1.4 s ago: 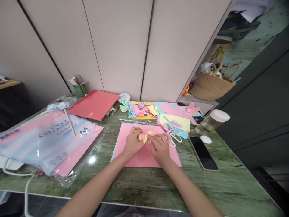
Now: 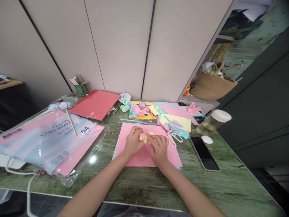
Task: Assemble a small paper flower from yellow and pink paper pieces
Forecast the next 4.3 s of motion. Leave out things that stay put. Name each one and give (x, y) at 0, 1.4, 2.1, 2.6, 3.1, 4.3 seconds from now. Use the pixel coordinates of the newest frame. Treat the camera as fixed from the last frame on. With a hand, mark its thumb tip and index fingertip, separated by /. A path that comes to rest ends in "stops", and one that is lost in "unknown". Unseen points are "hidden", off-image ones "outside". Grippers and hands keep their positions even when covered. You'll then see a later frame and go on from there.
left hand: (145, 137)/(144, 132) (144, 136)/(146, 132) (144, 138)/(146, 133) (144, 138)/(146, 133) (143, 138)/(146, 134) (152, 142)/(149, 127)
right hand: (154, 143)/(147, 135) (150, 143)/(147, 132) (153, 140)/(148, 133) (151, 142)/(147, 134) (151, 142)/(147, 135) (157, 138)/(154, 136)

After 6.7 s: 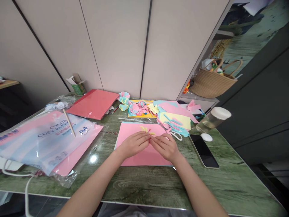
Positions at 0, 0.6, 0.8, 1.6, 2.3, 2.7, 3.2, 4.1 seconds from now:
yellow and pink paper flower: (148, 132) (147, 143) (147, 145) (145, 144) (145, 143) stops
left hand: (146, 143)/(151, 142) (145, 141)/(148, 142) (146, 141)/(147, 142) (145, 140)/(147, 140) (146, 137)/(144, 137) (145, 135)/(143, 136) (145, 135)/(143, 136) (144, 134)/(144, 134)
right hand: (155, 143)/(150, 143) (154, 139)/(150, 139) (154, 139)/(151, 140) (150, 138)/(149, 139) (153, 137)/(151, 134) (153, 137)/(151, 134) (150, 141)/(147, 140) (153, 143)/(147, 140)

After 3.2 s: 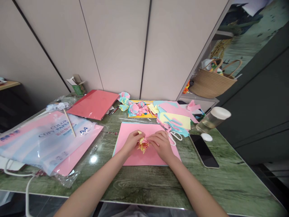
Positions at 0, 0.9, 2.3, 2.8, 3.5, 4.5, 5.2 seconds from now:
yellow and pink paper flower: (144, 143) (144, 141) (146, 142) (145, 142) (144, 139) (150, 133) (148, 134)
left hand: (145, 135)/(143, 136) (144, 134)/(144, 134) (146, 137)/(145, 136) (146, 137)/(145, 135) (143, 135)/(142, 132) (149, 143)/(153, 133) (147, 138)/(150, 133)
right hand: (150, 141)/(147, 140) (153, 143)/(147, 140) (155, 145)/(151, 142) (152, 145)/(148, 142) (149, 141)/(148, 135) (155, 137)/(154, 133) (151, 138)/(151, 134)

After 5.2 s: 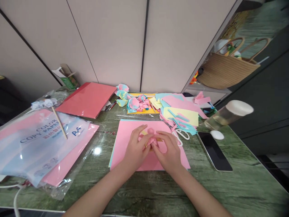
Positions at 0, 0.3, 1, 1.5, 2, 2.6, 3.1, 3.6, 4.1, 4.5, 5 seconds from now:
left hand: (149, 142)/(153, 136) (148, 142)/(152, 138) (150, 144)/(155, 141) (152, 146)/(156, 142) (152, 145)/(155, 144) (151, 146)/(154, 146) (149, 140)/(144, 128) (151, 144)/(146, 133) stops
right hand: (155, 143)/(155, 137) (154, 143)/(155, 137) (158, 139)/(158, 138) (157, 139)/(159, 142) (157, 139)/(156, 135) (155, 139)/(153, 139) (157, 137)/(155, 137) (155, 138)/(155, 140) (156, 139)/(154, 141) (155, 140)/(152, 137) (157, 139)/(154, 138)

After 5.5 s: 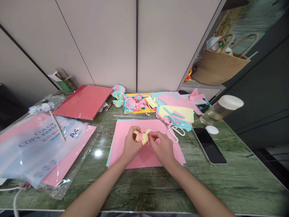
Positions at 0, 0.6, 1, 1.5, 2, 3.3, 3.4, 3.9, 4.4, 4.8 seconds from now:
yellow and pink paper flower: (143, 137) (142, 135) (141, 135) (140, 136) (140, 139) (139, 136) (139, 135) (139, 135) (139, 133) (141, 132)
left hand: (147, 140)/(141, 132) (144, 139)/(139, 131) (143, 139)/(138, 131) (143, 141)/(138, 130) (141, 145)/(139, 133) (144, 138)/(137, 130) (143, 138)/(137, 130) (143, 137)/(135, 130) (143, 136)/(137, 129) (141, 137)/(139, 125)
right hand: (151, 138)/(149, 137) (151, 139)/(147, 135) (150, 139)/(147, 135) (151, 138)/(148, 137) (150, 141)/(144, 138) (152, 142)/(146, 133) (152, 142)/(145, 133) (152, 143)/(144, 134) (151, 138)/(147, 131) (150, 138)/(147, 131)

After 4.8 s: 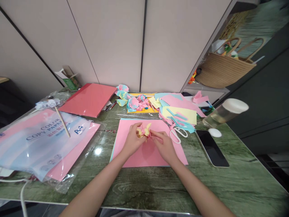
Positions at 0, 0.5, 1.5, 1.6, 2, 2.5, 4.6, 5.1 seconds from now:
yellow and pink paper flower: (144, 131) (144, 131) (144, 131) (144, 131) (144, 131) (144, 131) (148, 142) (147, 142)
left hand: (145, 136)/(143, 125) (143, 134)/(143, 126) (144, 135)/(144, 127) (144, 135)/(144, 127) (144, 135)/(144, 127) (143, 135)/(143, 127) (148, 142)/(149, 139) (146, 141)/(148, 141)
right hand: (154, 138)/(150, 130) (152, 139)/(148, 130) (152, 139)/(148, 131) (152, 139)/(148, 131) (152, 138)/(148, 131) (151, 138)/(148, 130) (152, 141)/(149, 138) (155, 139)/(151, 138)

